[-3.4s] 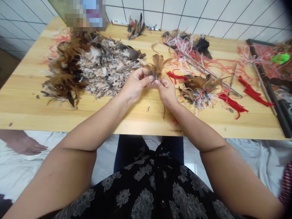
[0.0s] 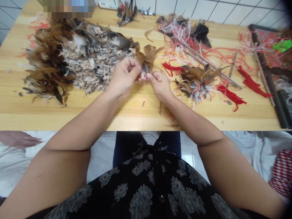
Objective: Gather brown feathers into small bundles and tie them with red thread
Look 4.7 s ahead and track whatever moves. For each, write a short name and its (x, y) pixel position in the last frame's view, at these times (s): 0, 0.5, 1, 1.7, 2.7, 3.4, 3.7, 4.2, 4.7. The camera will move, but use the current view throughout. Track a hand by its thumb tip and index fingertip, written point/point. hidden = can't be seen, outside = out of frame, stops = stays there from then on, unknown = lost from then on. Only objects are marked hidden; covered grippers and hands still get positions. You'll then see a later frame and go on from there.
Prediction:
left hand: (149, 62)/(138, 70) (152, 63)/(139, 66) (140, 51)/(133, 62) (151, 70)/(140, 73) (150, 75)/(137, 76) (153, 75)/(139, 75) (152, 72)/(144, 76) (150, 64)/(140, 74) (150, 70)/(139, 70)

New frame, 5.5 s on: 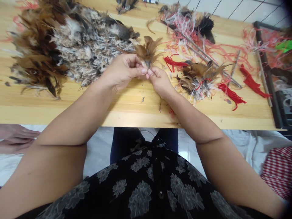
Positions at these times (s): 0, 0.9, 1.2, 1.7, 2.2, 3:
small brown feather bundle: (148, 52) (135, 47) (136, 48) (136, 46) (135, 46) (142, 55)
left hand: (153, 72)/(143, 70) (146, 59)/(138, 63) (148, 60)/(139, 65) (148, 60)/(138, 67) (148, 64)/(138, 64) (153, 75)/(142, 68)
right hand: (141, 67)/(144, 79) (135, 69)/(141, 76) (134, 69)/(140, 78) (132, 68)/(143, 77) (133, 63)/(143, 75) (132, 69)/(145, 79)

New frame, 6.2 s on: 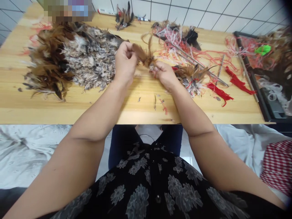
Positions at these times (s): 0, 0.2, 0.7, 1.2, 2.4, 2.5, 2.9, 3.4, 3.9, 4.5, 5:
small brown feather bundle: (146, 57) (155, 56) (164, 43) (149, 53) (155, 44) (156, 47) (154, 48) (151, 50) (154, 49) stops
piece of red thread: hidden (131, 49) (144, 65) hidden (153, 64) (154, 65) (154, 75) (150, 66) stops
left hand: (142, 47)/(136, 51) (134, 43)/(127, 47) (144, 65)/(137, 64) unknown
right hand: (150, 67)/(152, 74) (156, 68)/(160, 72) (152, 61)/(159, 68) (147, 65)/(152, 72) (151, 62)/(155, 68) (154, 63)/(156, 69) (158, 70)/(153, 75) (145, 70)/(151, 72) (144, 68)/(153, 71) stops

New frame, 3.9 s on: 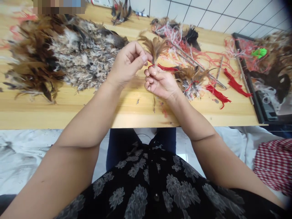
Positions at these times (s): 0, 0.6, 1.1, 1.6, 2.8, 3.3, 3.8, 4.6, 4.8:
small brown feather bundle: (154, 49) (153, 50) (153, 48) (145, 55) (157, 47) (154, 47) stops
piece of red thread: (151, 63) (150, 65) (150, 65) (147, 70) (150, 64) (149, 63) (147, 61) (149, 66) (149, 67)
left hand: (152, 56)/(141, 60) (155, 64)/(151, 62) (153, 66)/(148, 56) (152, 69)/(146, 70) (140, 66)/(141, 68) (153, 76)/(153, 80) (146, 64)/(138, 64) (153, 63)/(149, 61) (153, 68)/(151, 64)
right hand: (143, 68)/(153, 72) (145, 71)/(155, 72) (144, 69)/(154, 72) (141, 74)/(153, 76) (151, 68)/(160, 69) (151, 72)/(155, 75) (145, 68)/(155, 75) (146, 70)/(155, 72) (145, 72)/(154, 72)

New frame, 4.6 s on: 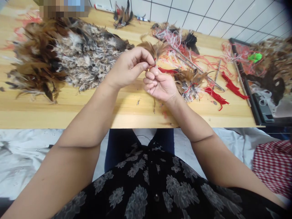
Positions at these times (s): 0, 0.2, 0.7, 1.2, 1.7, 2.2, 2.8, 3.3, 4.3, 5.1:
piece of red thread: (150, 68) (150, 69) (145, 74) (153, 68) (155, 73) (154, 74) (152, 76) (154, 64) (148, 64) (148, 64)
left hand: (154, 65)/(150, 64) (154, 71)/(152, 66) (151, 72)/(149, 70) (155, 70)/(147, 66) (151, 74)/(149, 66) (153, 75)/(153, 71) (152, 80)/(150, 72) (155, 69)/(148, 66) (153, 68)/(150, 64) (149, 63)/(151, 65)
right hand: (147, 72)/(155, 74) (146, 74)/(154, 74) (143, 70)/(153, 77) (143, 72)/(150, 75) (143, 72)/(150, 73) (145, 76)/(150, 77) (144, 70)/(148, 77) (145, 70)/(151, 74) (148, 64)/(152, 71) (144, 69)/(150, 72)

